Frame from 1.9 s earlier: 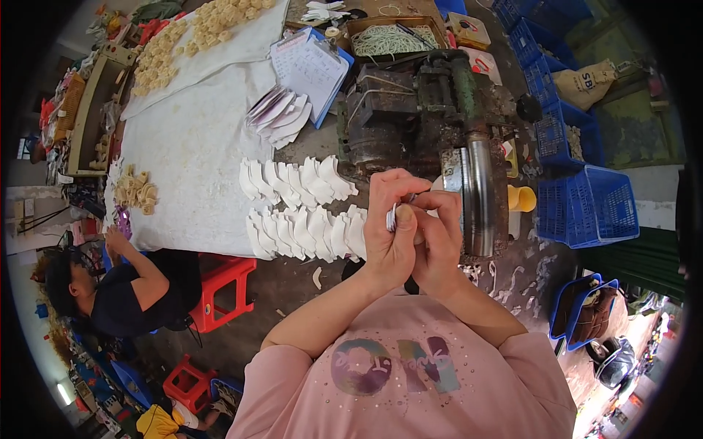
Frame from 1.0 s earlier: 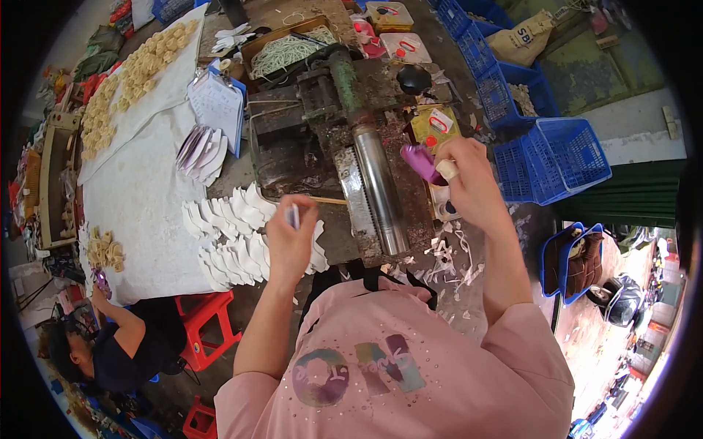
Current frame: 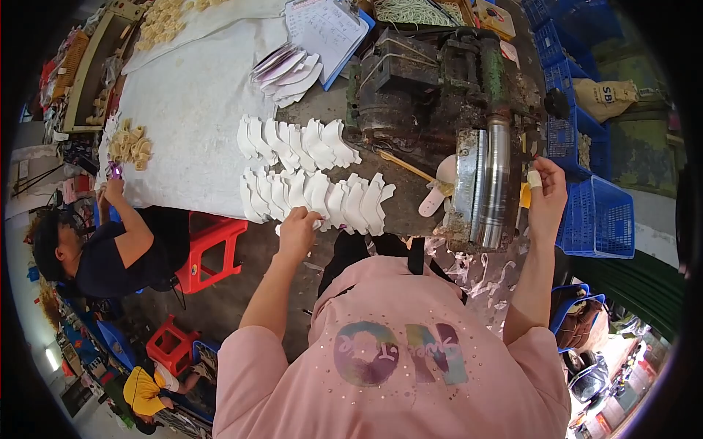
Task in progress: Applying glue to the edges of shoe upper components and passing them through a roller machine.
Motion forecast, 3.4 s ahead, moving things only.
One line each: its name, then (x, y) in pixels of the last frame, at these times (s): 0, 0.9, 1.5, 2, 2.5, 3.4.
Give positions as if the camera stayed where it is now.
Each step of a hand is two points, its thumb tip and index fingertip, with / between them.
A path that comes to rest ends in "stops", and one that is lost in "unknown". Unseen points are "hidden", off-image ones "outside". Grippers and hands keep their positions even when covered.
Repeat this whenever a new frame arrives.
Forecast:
small stack of purple and white shoe pieces: (281, 229) (359, 200) (427, 189) (347, 165) (268, 235) (395, 188)
purple shoe piece with white backing: hidden (386, 206) (515, 186) (409, 172) (300, 195) hidden
left hand: (312, 226)/(317, 217) (372, 188)/(402, 181) (441, 190)/(443, 178) (370, 167)/(364, 163) (302, 217)/(301, 213) (406, 181)/(425, 159)
right hand: (533, 175)/(538, 160) (378, 225)/(391, 209) (527, 192)/(525, 184) (526, 181)/(530, 167) (528, 176)/(531, 162) (410, 207)/(421, 192)

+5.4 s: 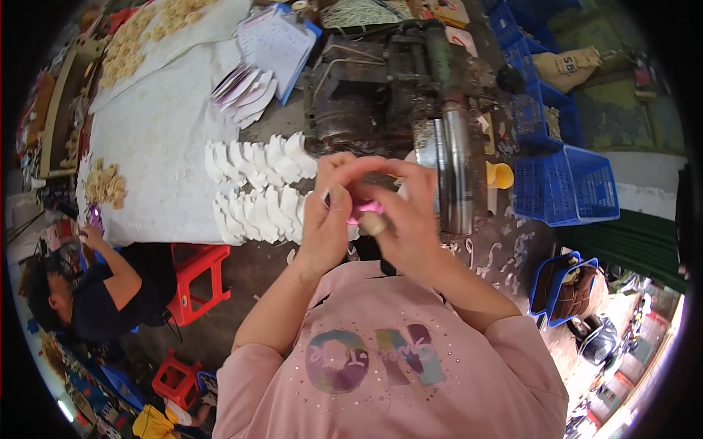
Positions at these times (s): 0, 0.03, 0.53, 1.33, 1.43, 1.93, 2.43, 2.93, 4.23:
small stack of purple and white shoe pieces: (328, 200) (339, 200) (373, 175) (311, 177) (249, 191) (222, 256) (343, 202) (395, 198) (225, 205)
purple shoe piece with white backing: (366, 209) (370, 204) (412, 186) (365, 173) (283, 175) (253, 212) hidden hidden hidden
left hand: (333, 182)/(366, 169) (350, 183)/(388, 168) (395, 158)/(391, 169) (331, 172)/(326, 170) (260, 184)/(253, 182) (254, 231)/(250, 229) (352, 187)/(386, 174) (408, 185)/(419, 172) (229, 201)/(223, 199)
right hand: (375, 210)/(378, 186) (363, 214)/(365, 189) (419, 206)/(429, 200) (495, 167)/(498, 154) (496, 165)/(498, 154) (507, 157)/(507, 144) (362, 218)/(360, 194) (399, 212)/(405, 198) (398, 203)/(392, 191)

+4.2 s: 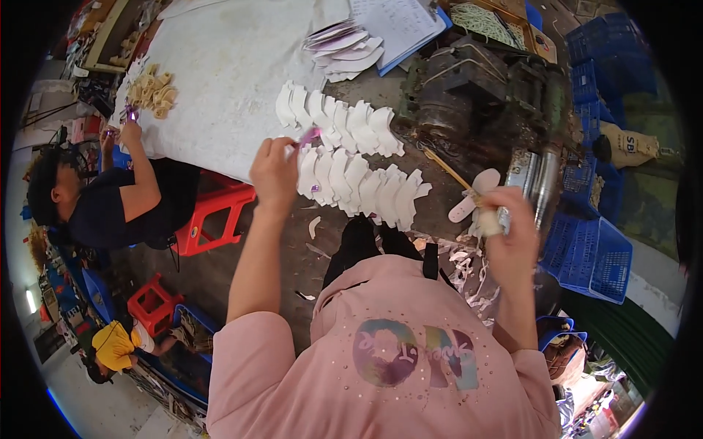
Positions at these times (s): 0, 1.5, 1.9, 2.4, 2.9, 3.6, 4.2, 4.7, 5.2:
small stack of purple and white shoe pieces: (289, 151) hidden hidden hidden (357, 190) (473, 195) (394, 157) (406, 165) (425, 178)
purple shoe piece with white backing: hidden hidden hidden hidden (361, 218) (560, 208) (451, 179) (275, 164) hidden
left hand: (294, 148)/(289, 144) (302, 186)/(303, 179) (359, 213)/(367, 203) (367, 211)/(372, 203) (370, 184)/(379, 192) (487, 203)/(493, 187) (416, 161)/(412, 155) (276, 188)/(273, 189) (447, 163)/(472, 157)
right hand: (484, 215)/(485, 201) (391, 216)/(381, 205) (383, 230)/(376, 221) (393, 234)/(387, 227) (405, 223)/(405, 213) (568, 214)/(569, 207) (559, 209)/(564, 194) (569, 201)/(573, 187) (457, 205)/(466, 178)

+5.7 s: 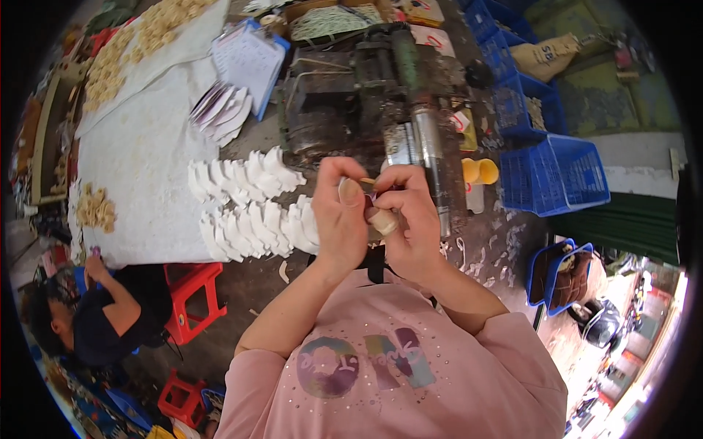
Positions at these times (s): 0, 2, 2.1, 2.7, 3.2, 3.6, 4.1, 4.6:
small stack of purple and white shoe pieces: (339, 191) (302, 206) (304, 203) hidden hidden hidden hidden (359, 193)
purple shoe piece with white backing: hidden hidden hidden (417, 183) (412, 183) (296, 156) (278, 170) (280, 170)
left hand: (347, 173)/(355, 171) (306, 188)/(340, 171) (311, 186)/(347, 169) (388, 165)/(370, 168) (396, 195)/(392, 182) (269, 174)/(265, 170) (285, 186)/(283, 184) (370, 180)/(401, 161)
right hand: (376, 215)/(377, 205) (327, 212)/(324, 187) (328, 212)/(325, 185) (432, 190)/(437, 184) (455, 179)/(452, 170) (471, 164)/(470, 153) (479, 167)/(478, 156) (373, 204)/(372, 181)

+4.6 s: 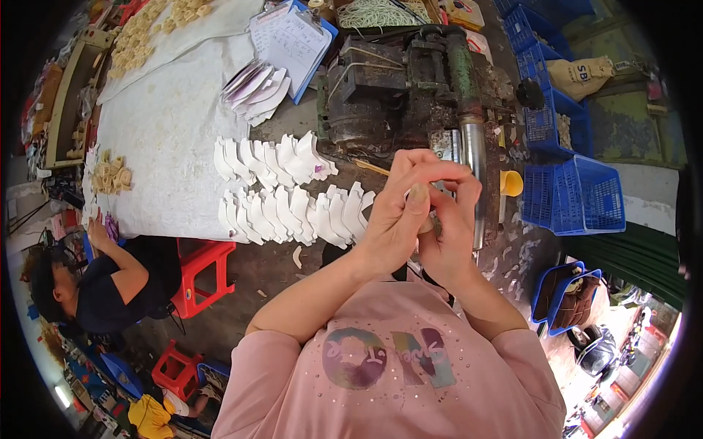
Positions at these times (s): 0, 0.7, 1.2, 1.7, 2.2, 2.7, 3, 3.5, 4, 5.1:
small stack of purple and white shoe pieces: (408, 195) (428, 194) (406, 186) (399, 168) (409, 185) (415, 198) (399, 186) hidden hidden hidden
purple shoe piece with white backing: hidden hidden (427, 200) (423, 197) (447, 189) (483, 193) (436, 197) (286, 156) hidden hidden
left hand: (422, 184)/(451, 169) (448, 180)/(456, 191) (398, 148)/(407, 149) (384, 148)/(405, 145) (459, 178)/(432, 150) (424, 193)/(427, 183) (416, 181)/(409, 178) (285, 171)/(287, 167) (340, 154)/(353, 155) (391, 177)/(388, 168)
right hand: (413, 207)/(417, 184) (434, 210)/(444, 207) (443, 206)/(455, 203) (444, 217)/(455, 210) (450, 215)/(463, 209) (495, 192)/(497, 186) (501, 180)/(505, 163) (506, 182)/(514, 161) (466, 188)/(470, 170) (511, 173)/(510, 158)

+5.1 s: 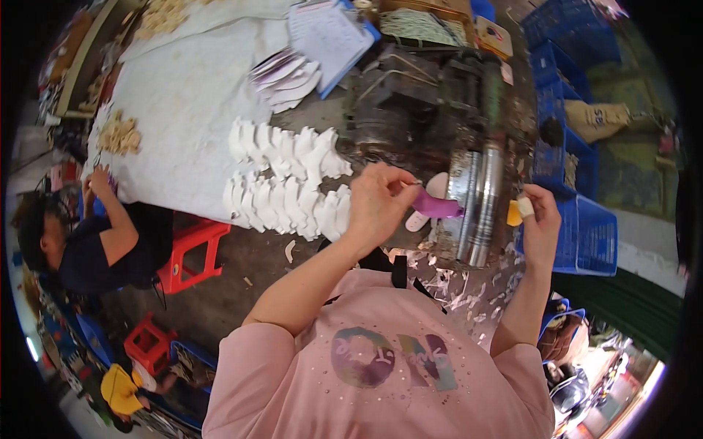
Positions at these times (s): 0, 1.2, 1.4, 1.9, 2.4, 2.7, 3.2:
purple shoe piece with white backing: (328, 154) (310, 152) (301, 150) (304, 148) (287, 146) stops
left hand: (407, 187)/(405, 178) (238, 223)/(232, 214) (240, 225)/(234, 216) (242, 223)/(240, 216) (241, 225)/(235, 220) (241, 228)/(237, 219) (246, 250)/(242, 249)
right hand: (520, 202)/(521, 187) (331, 179)/(330, 170) (328, 165)/(324, 152) (329, 161)/(327, 152) (326, 170)/(321, 151) (246, 212)/(234, 208) (239, 206)/(236, 205)

